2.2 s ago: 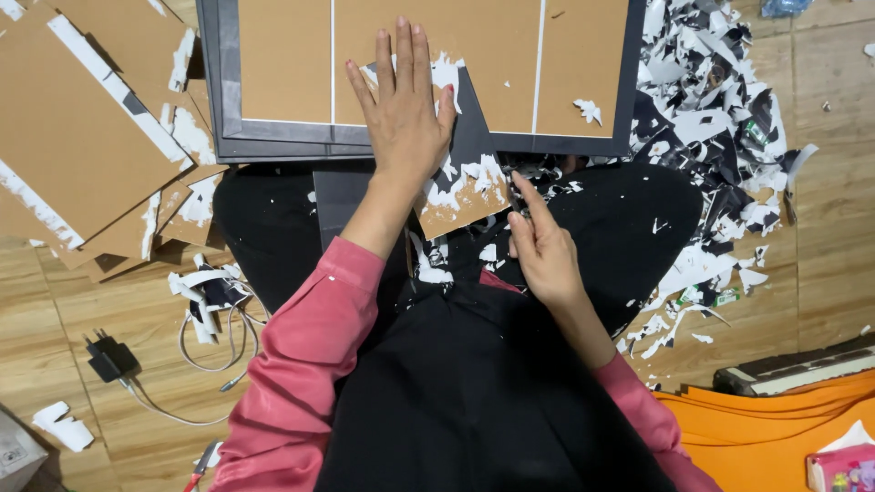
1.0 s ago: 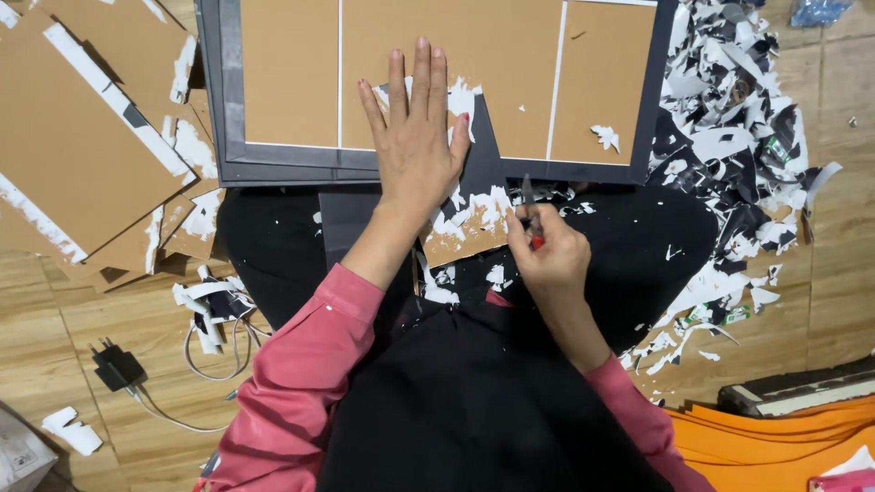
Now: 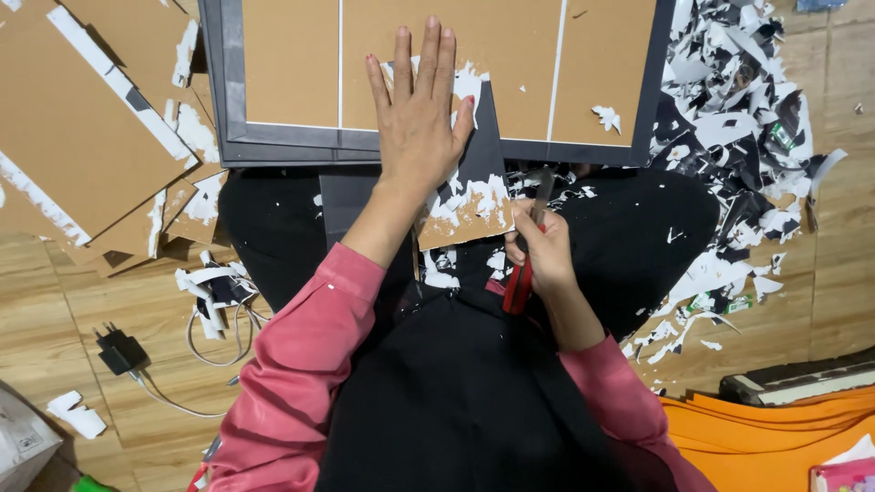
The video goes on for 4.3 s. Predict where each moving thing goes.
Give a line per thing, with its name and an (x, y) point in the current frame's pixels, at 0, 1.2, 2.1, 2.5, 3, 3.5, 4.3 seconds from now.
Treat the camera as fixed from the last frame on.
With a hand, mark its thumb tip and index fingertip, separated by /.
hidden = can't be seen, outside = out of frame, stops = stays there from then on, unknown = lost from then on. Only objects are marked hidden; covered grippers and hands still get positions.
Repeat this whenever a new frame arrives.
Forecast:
red utility knife: (529, 243) (536, 247) (540, 249) (542, 263) (545, 284) (547, 254) (549, 247)
left hand: (470, 95)/(449, 32) (469, 98)/(451, 32) (470, 97)/(450, 35) (461, 97)/(464, 40) (480, 87)/(490, 32) stops
right hand: (514, 209)/(508, 214) (514, 223)/(518, 230) (514, 235)/(510, 236) (527, 247)/(520, 220) (497, 256)/(482, 223) (484, 239)/(458, 210) (500, 249)/(472, 207)

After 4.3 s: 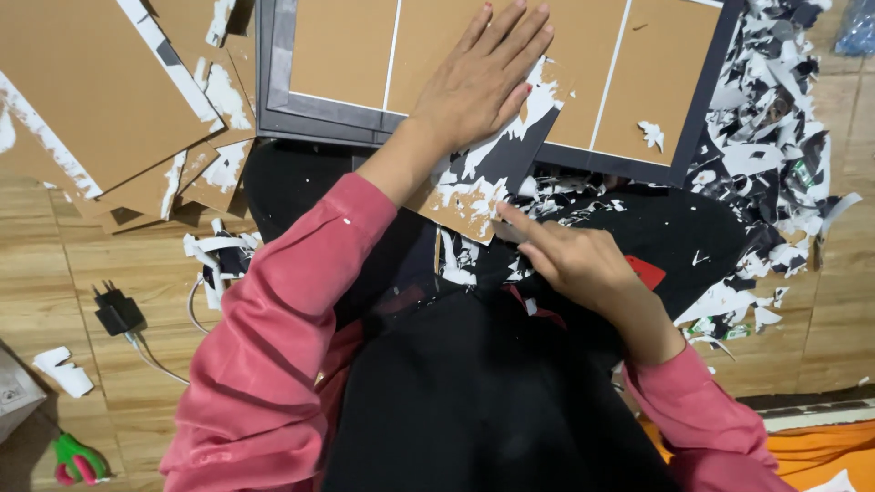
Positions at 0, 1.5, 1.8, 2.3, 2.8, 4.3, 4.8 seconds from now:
small cardboard piece with torn black and white paper: (485, 148) (487, 151) (496, 158) (495, 157) (498, 163) (501, 156) (500, 155)
red utility knife: (580, 254) hidden (587, 269) (592, 275) (598, 280) hidden (570, 290)
left hand: (531, 87)/(554, 30) (532, 90)/(556, 32) (527, 97)/(535, 36) (524, 95)/(530, 33) (505, 97)/(486, 37) (528, 98)/(537, 35) (530, 98)/(542, 35)
right hand: (527, 251)/(506, 205) (625, 189)/(635, 142) (530, 243)/(523, 193) (548, 213)/(542, 169) (555, 243)/(561, 199) (664, 207)/(680, 161) (542, 264)/(544, 222)

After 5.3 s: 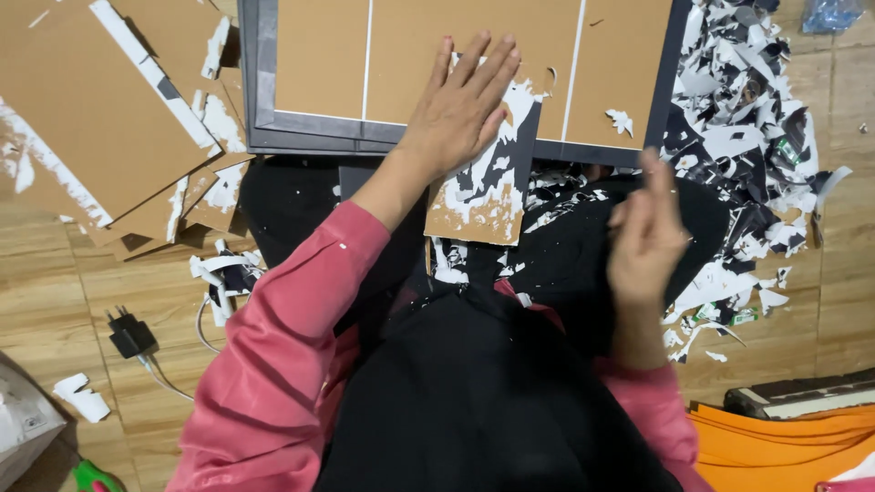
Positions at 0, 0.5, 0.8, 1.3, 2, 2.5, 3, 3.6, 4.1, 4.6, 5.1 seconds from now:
small cardboard piece with torn black and white paper: (483, 153) (482, 154) (483, 154) (505, 141) (466, 152) stops
red utility knife: (549, 273) (547, 268) (547, 264) (555, 254) (565, 239) (557, 287) (551, 276) (550, 282) (558, 264) (556, 241) (570, 217)
left hand: (510, 111)/(518, 53) (509, 111)/(523, 56) (508, 111)/(522, 57) (514, 125)/(527, 66) (513, 112)/(514, 50) (502, 109)/(520, 58) (499, 113)/(514, 59) (499, 113)/(515, 61) (500, 115)/(520, 65) (491, 106)/(516, 64) (491, 102)/(511, 57)
right hand: (632, 197)/(642, 158) (523, 252)/(527, 211) (531, 240)/(527, 210) (565, 219)/(561, 191) (558, 212)/(552, 197) (520, 259)/(504, 230) (501, 248)/(483, 217) (500, 260)/(484, 224) (521, 241)/(508, 200) (498, 227)/(478, 185) (524, 194)/(507, 155)

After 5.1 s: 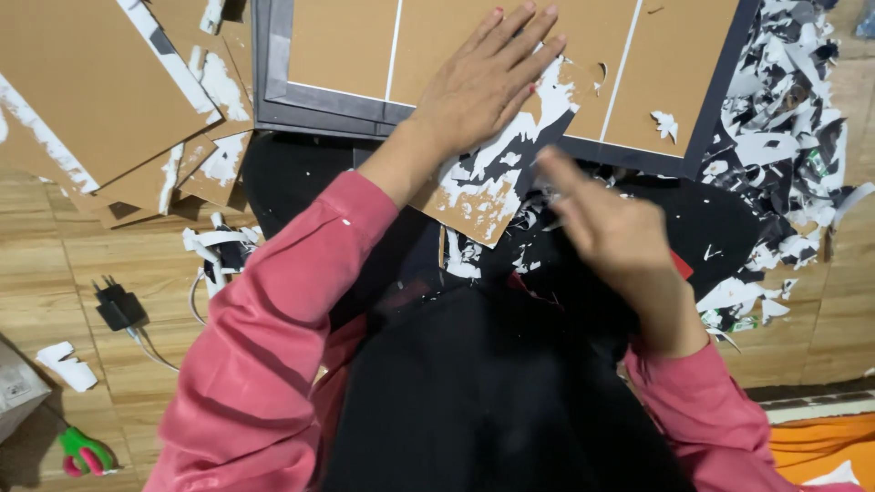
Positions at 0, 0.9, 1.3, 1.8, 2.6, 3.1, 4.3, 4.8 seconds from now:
small cardboard piece with torn black and white paper: (495, 145) (492, 144) (493, 142) (495, 144) (501, 144) (498, 140) (502, 173) (511, 137)
red utility knife: (615, 230) (615, 217) (598, 229) (579, 241) (584, 253) (628, 211) (576, 233) (588, 245)
left hand: (534, 86)/(566, 37) (532, 79)/(563, 34) (533, 78)/(564, 33) (536, 80)/(569, 37) (539, 84)/(570, 37) (536, 80)/(568, 34) (510, 364)/(533, 302) (521, 78)/(517, 2)
right hand: (566, 197)/(553, 153) (552, 200)/(500, 178) (629, 141)/(632, 102) (524, 219)/(513, 172) (513, 238)/(505, 177) (605, 161)/(610, 120) (554, 190)/(557, 189) (568, 202)/(571, 170)

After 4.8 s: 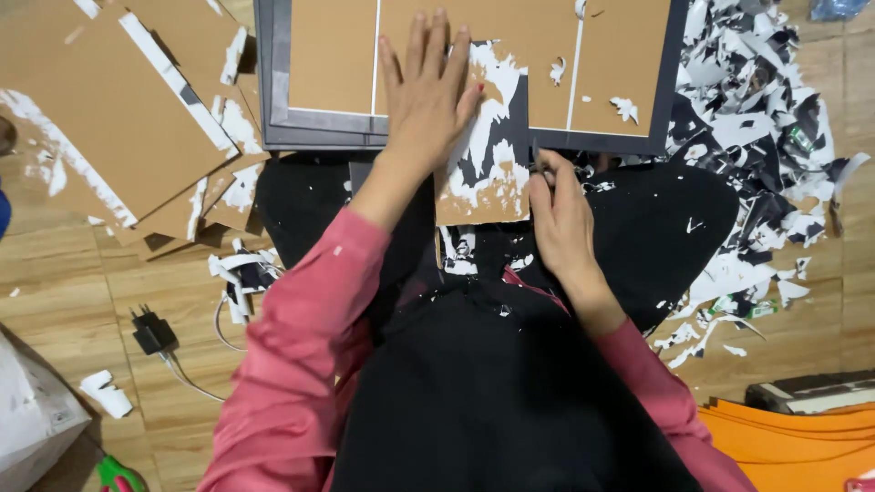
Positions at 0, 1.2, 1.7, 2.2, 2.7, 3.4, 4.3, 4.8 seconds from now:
red utility knife: (561, 219) hidden (562, 200) (571, 209) (570, 206) stops
left hand: (482, 82)/(468, 21) (498, 71)/(501, 14) (495, 73)/(503, 17) (499, 76)/(506, 20) (500, 83)/(512, 25) (503, 85)/(516, 28) stops
right hand: (535, 180)/(536, 154) (574, 150)/(559, 101) (510, 191)/(482, 160) (516, 198)/(495, 154) (584, 127)/(577, 90) (525, 185)/(500, 150) (494, 206)/(468, 170) (498, 198)/(476, 157)

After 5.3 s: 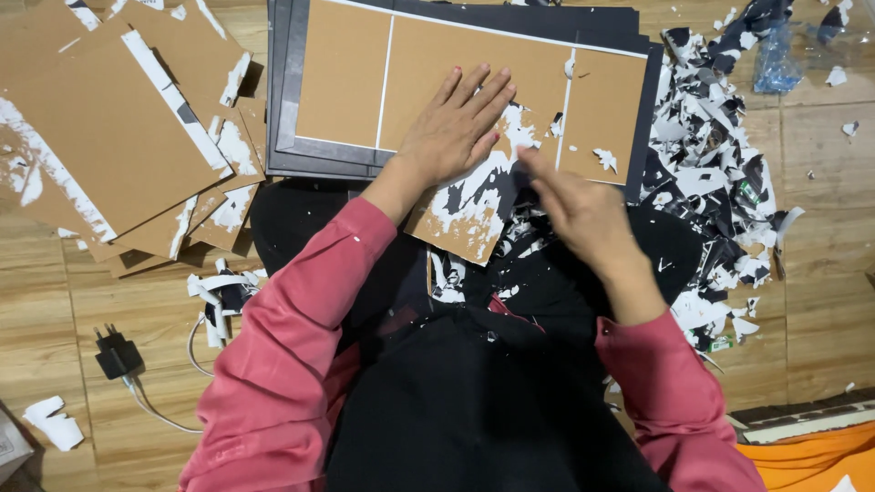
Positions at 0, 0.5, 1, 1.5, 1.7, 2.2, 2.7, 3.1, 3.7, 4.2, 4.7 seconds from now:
red utility knife: (552, 242) (549, 241) (550, 239) (559, 242) (548, 243) (567, 264) (550, 267) (550, 262) (544, 267) (540, 269) (557, 294)
left hand: (500, 134)/(515, 87) (501, 132)/(516, 86) (502, 133)/(514, 87) (501, 134)/(515, 86) (501, 134)/(514, 87) (502, 132)/(512, 83) (485, 139)/(476, 88) (486, 140)/(477, 86) (512, 236)/(502, 244) (517, 199)/(515, 170) (496, 138)/(483, 78)
right hand: (530, 195)/(518, 160) (490, 238)/(466, 207) (492, 237)/(465, 209) (504, 232)/(483, 197) (490, 235)/(466, 206) (536, 234)/(532, 193) (524, 242)/(517, 204) (525, 249)/(524, 227) (529, 243)/(524, 247) (524, 241)/(520, 245) (520, 269)/(515, 227)

